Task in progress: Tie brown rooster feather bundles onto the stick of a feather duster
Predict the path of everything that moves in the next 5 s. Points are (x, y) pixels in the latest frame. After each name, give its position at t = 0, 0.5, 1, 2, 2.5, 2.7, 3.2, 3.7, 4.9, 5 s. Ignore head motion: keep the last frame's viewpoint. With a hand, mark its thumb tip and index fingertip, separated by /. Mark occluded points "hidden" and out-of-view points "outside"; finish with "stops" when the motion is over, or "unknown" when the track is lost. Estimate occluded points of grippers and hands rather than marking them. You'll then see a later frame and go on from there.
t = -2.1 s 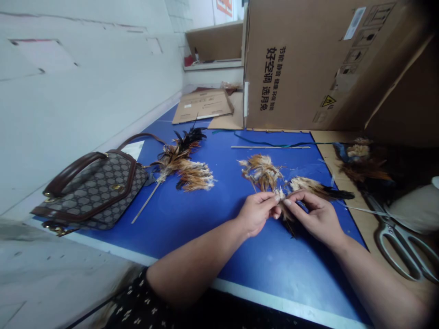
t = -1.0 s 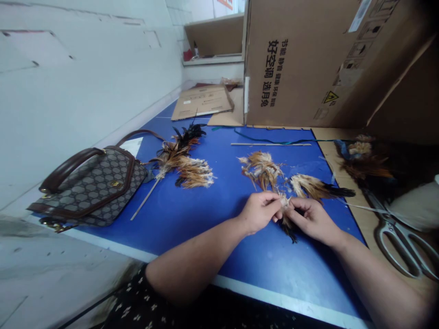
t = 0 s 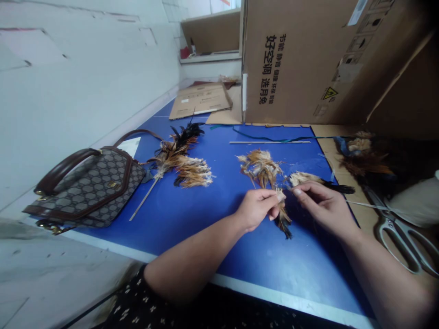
left hand: (285, 194)/(284, 205) (277, 190)/(277, 194) (281, 194)/(282, 198) (285, 197)/(283, 204) (287, 199)/(286, 209) (287, 200)/(287, 210) (284, 195)/(283, 207) (282, 194)/(283, 204) stops
right hand: (297, 192)/(295, 194) (315, 189)/(313, 188) (309, 219)/(313, 216) (286, 200)/(289, 205) (289, 199)/(284, 192) (289, 200)/(283, 195) (322, 224)/(314, 226) (301, 205)/(303, 206) (286, 200)/(286, 197) (286, 199)/(287, 197)

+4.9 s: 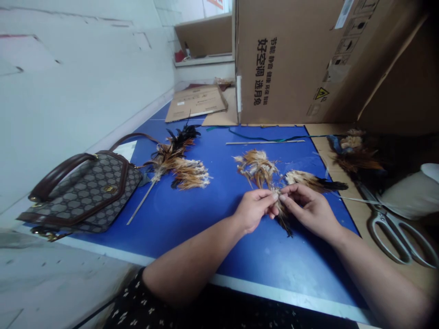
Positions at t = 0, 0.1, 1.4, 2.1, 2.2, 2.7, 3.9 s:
small brown feather bundle: (281, 213) (281, 212) (280, 211) (280, 215) (280, 217) (278, 220) (278, 201)
right hand: (281, 198)/(282, 195) (281, 197)/(283, 195) (281, 197)/(284, 199) (283, 194)/(283, 197) (284, 194)/(284, 197) (283, 198)/(277, 192) (278, 199)/(275, 212)

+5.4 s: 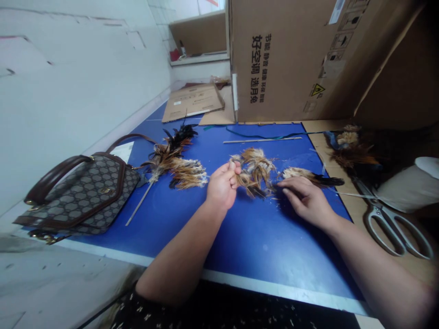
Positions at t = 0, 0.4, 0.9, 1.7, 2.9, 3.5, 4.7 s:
small brown feather bundle: (246, 181) (247, 183) (253, 188) (273, 203) (258, 187) (268, 199) (273, 208)
black-tipped tan feather bunch: (309, 175) (309, 175) (309, 175) (309, 175) (309, 175) (304, 176) (300, 178)
left hand: (236, 161)/(237, 164) (237, 162)/(239, 166) (249, 167)/(250, 173) (272, 185)/(276, 189) (254, 170)/(255, 172) (267, 180)/(267, 187) (274, 187)/(274, 193)
right hand: (284, 191)/(279, 187) (279, 198)/(286, 207) (279, 198)/(278, 201) (277, 195)/(278, 199) (290, 220)/(284, 220) (293, 185)/(293, 186) (305, 173)/(305, 175)

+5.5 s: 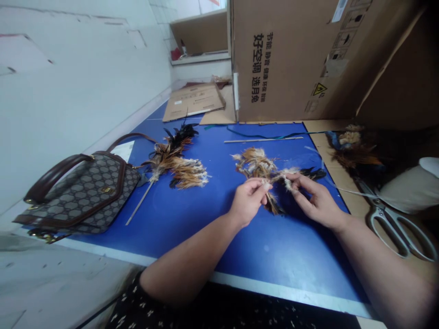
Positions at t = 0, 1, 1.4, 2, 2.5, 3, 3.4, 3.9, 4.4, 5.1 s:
small brown feather bundle: (271, 199) (276, 200) (282, 207) (281, 205) (281, 205) (277, 201) (278, 201) (276, 203) (285, 221) (276, 207)
left hand: (271, 184)/(271, 192) (273, 185)/(276, 190) (278, 192)/(284, 196) (285, 199)/(287, 202) (284, 197)/(286, 203) (277, 189)/(275, 199) (279, 191)/(274, 205) (278, 189)/(272, 200) (287, 201)/(282, 209) (273, 186)/(274, 194)
right hand: (293, 193)/(295, 194) (280, 196)/(274, 175) (296, 185)/(289, 178) (292, 188)/(287, 188) (291, 188)/(286, 189) (288, 191)/(285, 193) (283, 195)/(280, 199) (279, 199)/(284, 210) (282, 205)/(285, 219) (287, 190)/(287, 196)

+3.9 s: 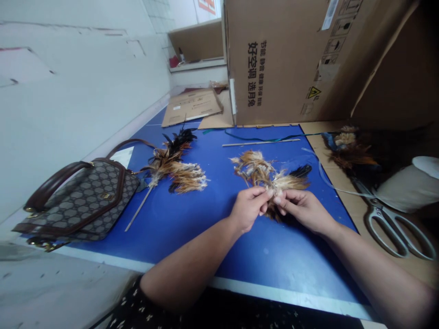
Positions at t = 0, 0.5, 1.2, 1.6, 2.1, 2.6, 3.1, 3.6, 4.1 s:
small brown feather bundle: (274, 205) (283, 223) (274, 209) (276, 225) (278, 229) (273, 227) (271, 221) (271, 205) (287, 219)
left hand: (275, 192)/(270, 203) (284, 203)/(280, 211) (270, 188)/(272, 197) (285, 205)/(279, 215) (284, 206)/(279, 216) (286, 205)/(280, 214) (278, 195)/(274, 206) (275, 192)/(277, 196) (282, 204)/(285, 214)
right hand: (276, 201)/(282, 212) (279, 207)/(283, 221) (284, 192)/(285, 198) (283, 205)/(274, 198) (282, 201)/(274, 196) (281, 199)/(279, 202) (279, 199)/(270, 189) (275, 199)/(266, 187) (280, 206)/(279, 218)

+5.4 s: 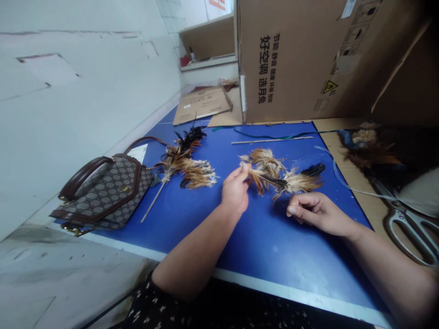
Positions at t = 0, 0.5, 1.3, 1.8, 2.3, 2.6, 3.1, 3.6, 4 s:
small brown feather bundle: (261, 179) (268, 184) (290, 205) (287, 205) (286, 202) (289, 200) (276, 198) (271, 200) (270, 198)
thin white binding string: (352, 189) (352, 189) (352, 189) (352, 189) (352, 189) (352, 189) (352, 189) (342, 174) (338, 170)
left hand: (248, 164)/(249, 166) (264, 172)/(264, 172) (291, 199)/(297, 201) (291, 195)/(290, 203) (290, 193)/(290, 198) (291, 198)/(296, 201) (278, 184)/(280, 187) stops
right hand: (289, 211)/(295, 220) (299, 196)/(297, 201) (290, 202)/(285, 209) (287, 201)/(286, 211) (286, 203)/(287, 214) (290, 203)/(290, 212) (316, 179)/(318, 177) (339, 176)/(342, 180) (329, 175)/(332, 168)

